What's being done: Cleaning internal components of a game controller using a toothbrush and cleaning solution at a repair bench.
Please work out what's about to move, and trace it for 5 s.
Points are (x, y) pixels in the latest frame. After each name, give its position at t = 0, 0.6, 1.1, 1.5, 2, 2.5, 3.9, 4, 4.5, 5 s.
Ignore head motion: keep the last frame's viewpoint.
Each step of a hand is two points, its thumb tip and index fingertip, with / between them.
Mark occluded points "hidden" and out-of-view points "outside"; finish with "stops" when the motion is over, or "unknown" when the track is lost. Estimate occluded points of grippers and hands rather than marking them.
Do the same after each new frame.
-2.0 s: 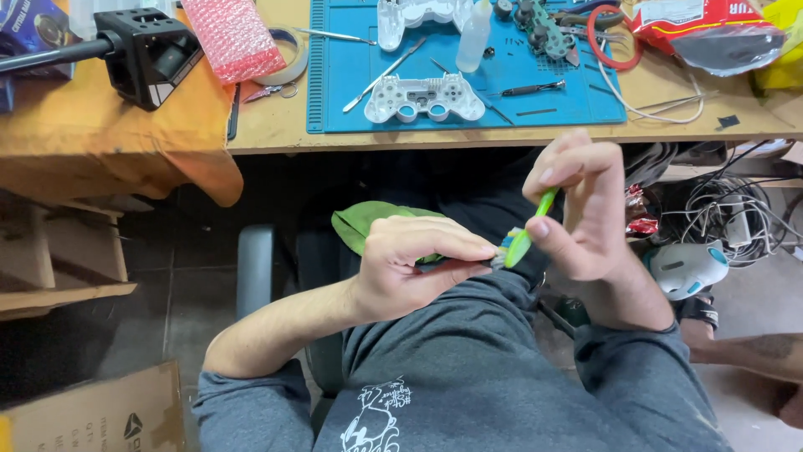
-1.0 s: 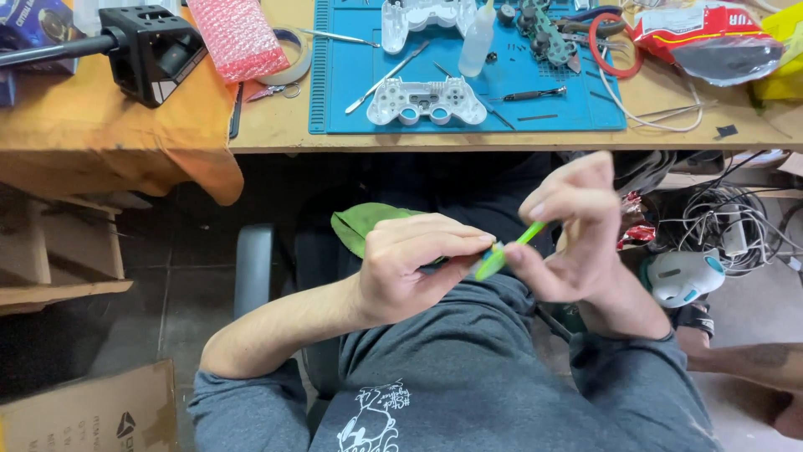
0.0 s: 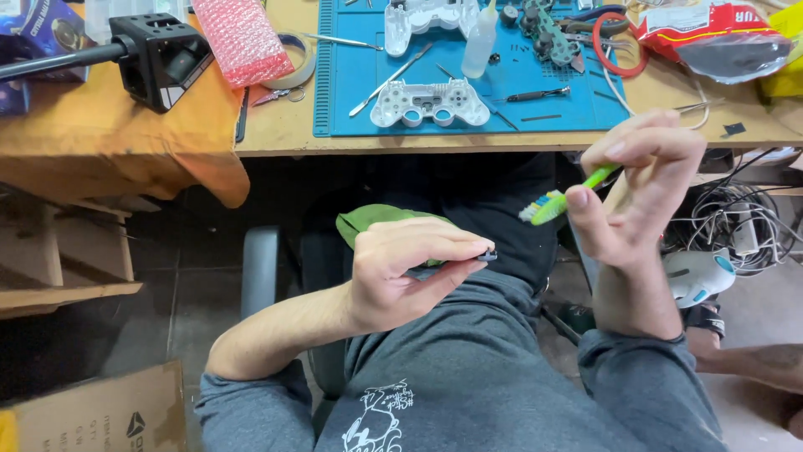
green toothbrush: (593, 181) (536, 227) (561, 260) (558, 294) (558, 302) (561, 283) (573, 220) (570, 229) (548, 231) (540, 230)
small black controller button: (487, 256) (491, 258) (495, 255) (493, 278) (493, 283) (494, 287) (491, 277) (497, 279) (496, 274) (490, 268)
left hand: (485, 263)/(481, 250) (493, 266)/(495, 252) (476, 279)/(487, 260) (480, 308)/(487, 295) (483, 298)/(499, 278) (495, 298)/(491, 282) (487, 286)/(486, 272) (493, 290)/(495, 272) (492, 278)/(499, 268) (492, 274)/(498, 259)
right hand: (579, 186)/(625, 155) (515, 245)/(552, 206) (495, 274)/(504, 240) (516, 272)/(506, 261) (513, 282)/(506, 267) (508, 287)/(496, 262) (563, 235)/(588, 200) (560, 240)/(587, 204) (533, 244)/(557, 210) (525, 244)/(547, 212)

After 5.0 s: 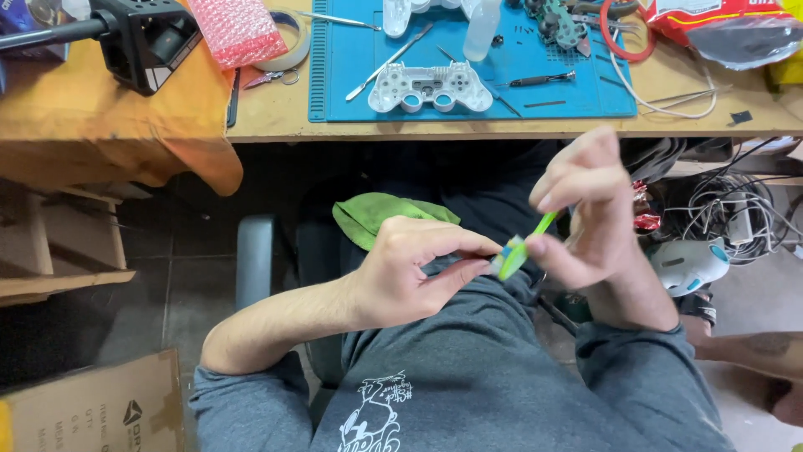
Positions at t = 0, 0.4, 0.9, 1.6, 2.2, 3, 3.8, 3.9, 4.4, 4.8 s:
green toothbrush: (546, 223) (561, 188) (584, 201) (526, 247) (624, 60) (549, 59) stops
small black controller button: (492, 261) (493, 251) (492, 262) (496, 260) (476, 223) (469, 214) (478, 261) (477, 248) (479, 256) (487, 257)
translucent needle-tip squeeze bottle: (482, 28) (482, 28) (482, 28) (482, 28) (482, 28) (482, 28) (480, 21) (499, 2) (621, 26) (637, 80)
left hand: (493, 267)/(500, 252) (491, 257)/(493, 241) (487, 268)/(494, 249) (492, 255)/(501, 255) (471, 232)/(475, 211) (461, 223)/(465, 201) (477, 270)/(476, 251) (471, 266)/(475, 238) (468, 273)/(474, 253) (482, 275)/(483, 249)
right hand: (528, 237)/(552, 204) (541, 197)/(566, 169) (565, 211)/(607, 177) (506, 262)/(533, 227) (554, 90)/(601, 49) (542, 67)/(535, 34) (473, 35)/(504, 10) (489, 19)/outside (635, 45)/outside (680, 96)/(665, 40)

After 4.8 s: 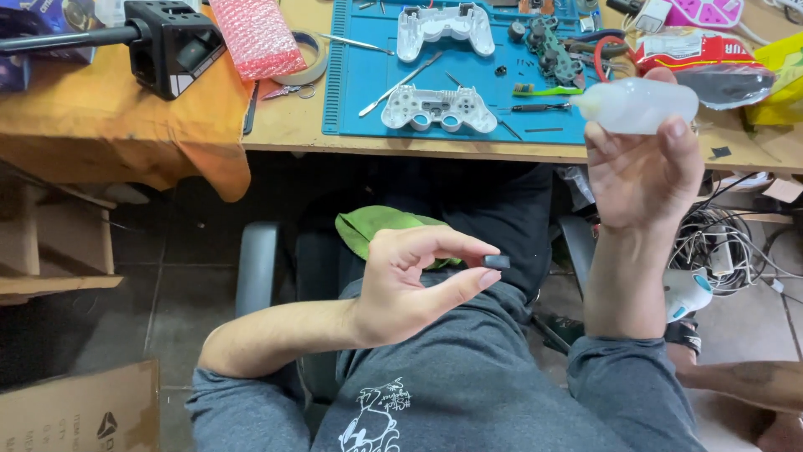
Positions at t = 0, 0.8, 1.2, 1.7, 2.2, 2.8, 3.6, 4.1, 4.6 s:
small black controller button: (497, 261) (522, 289) (525, 293) (525, 294) (526, 291) (525, 290) (525, 291) (509, 263) (511, 261)
translucent needle-tip squeeze bottle: (637, 107) (655, 162) (655, 172) (655, 175) (660, 178) (658, 178) (659, 182) (614, 126) (514, 55)
left hand: (492, 278)/(493, 254) (518, 295)/(520, 279) (521, 298)/(523, 284) (521, 299)/(524, 285) (521, 297)/(524, 284) (522, 298)/(524, 282) (521, 297)/(524, 284) (506, 269)/(506, 255) (509, 268)/(512, 254)
right hand: (671, 125)/(657, 77) (692, 172)/(651, 107) (692, 186)/(659, 115) (688, 189)/(662, 120) (683, 191)/(664, 121) (680, 191)/(659, 119) (682, 192)/(662, 121) (629, 164)/(637, 107) (498, 68)/(514, 41)

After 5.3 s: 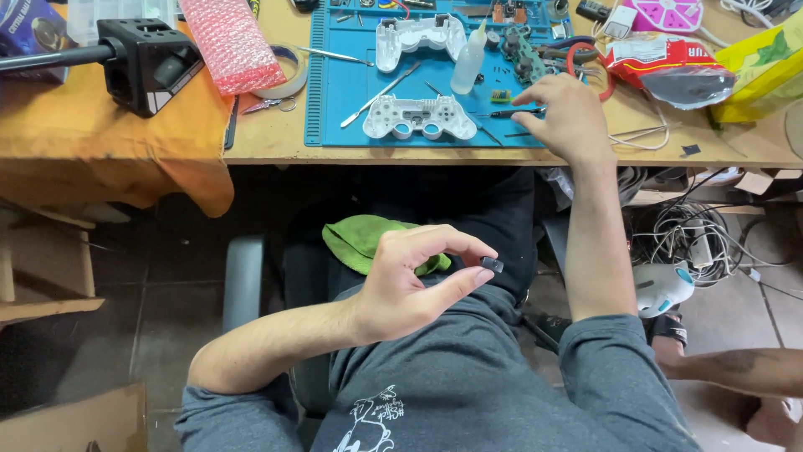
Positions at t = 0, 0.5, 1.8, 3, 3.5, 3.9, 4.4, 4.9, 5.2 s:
green toothbrush: (527, 99) (533, 97) (566, 171) (534, 242) (565, 212) (539, 230) (549, 216) (575, 204) (567, 211)
right hand: (513, 115)/(516, 106) (527, 99)/(526, 93) (557, 187)/(565, 176) (507, 276)/(513, 249) (546, 234)/(554, 218) (519, 263)/(532, 243) (524, 250)/(541, 232) (550, 236)/(565, 222) (542, 245)/(558, 227)

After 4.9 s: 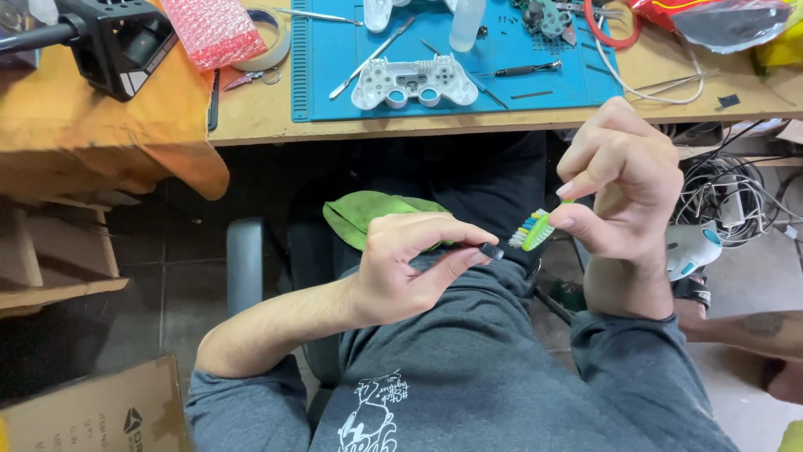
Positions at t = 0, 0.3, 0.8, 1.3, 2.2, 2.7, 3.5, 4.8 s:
green toothbrush: (565, 203) (558, 211) (526, 239) (526, 225) (522, 253) (517, 244) (521, 233) (539, 218)
right hand: (554, 216)/(572, 197) (544, 226)/(564, 203) (514, 261)/(527, 229) (517, 246)/(519, 219) (509, 281)/(515, 246) (509, 270)/(509, 236) (508, 257)/(512, 228) (521, 241)/(532, 206)

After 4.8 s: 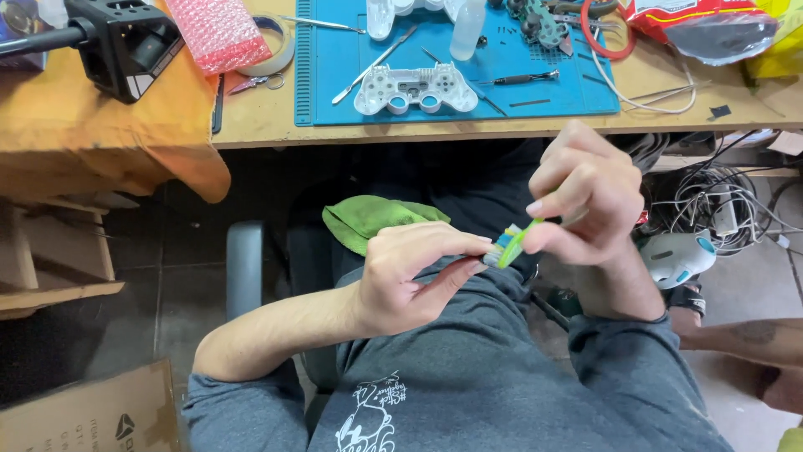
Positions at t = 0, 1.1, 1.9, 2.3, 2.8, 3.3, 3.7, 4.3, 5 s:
green toothbrush: (537, 222) (533, 234) (576, 236) (546, 258) (539, 239) (504, 268) (526, 237) (500, 257) (555, 209)
small black controller button: (484, 256) (489, 261) (494, 272) (498, 275) (486, 283) (473, 275) (481, 268) (470, 270) (480, 266)
left hand: (480, 257)/(492, 252) (487, 261)/(491, 256) (485, 274)/(493, 265) (488, 278)/(494, 269) (489, 282)/(483, 272) (483, 269)/(486, 265) (481, 265)/(483, 265) (482, 268)/(481, 260) (479, 265)/(475, 259)
right hand: (519, 244)/(530, 211) (513, 260)/(528, 228) (563, 258)/(581, 225) (530, 286)/(549, 249) (531, 266)/(538, 232) (486, 293)/(497, 261) (506, 259)/(521, 230) (480, 280)/(496, 253) (546, 223)/(560, 204)

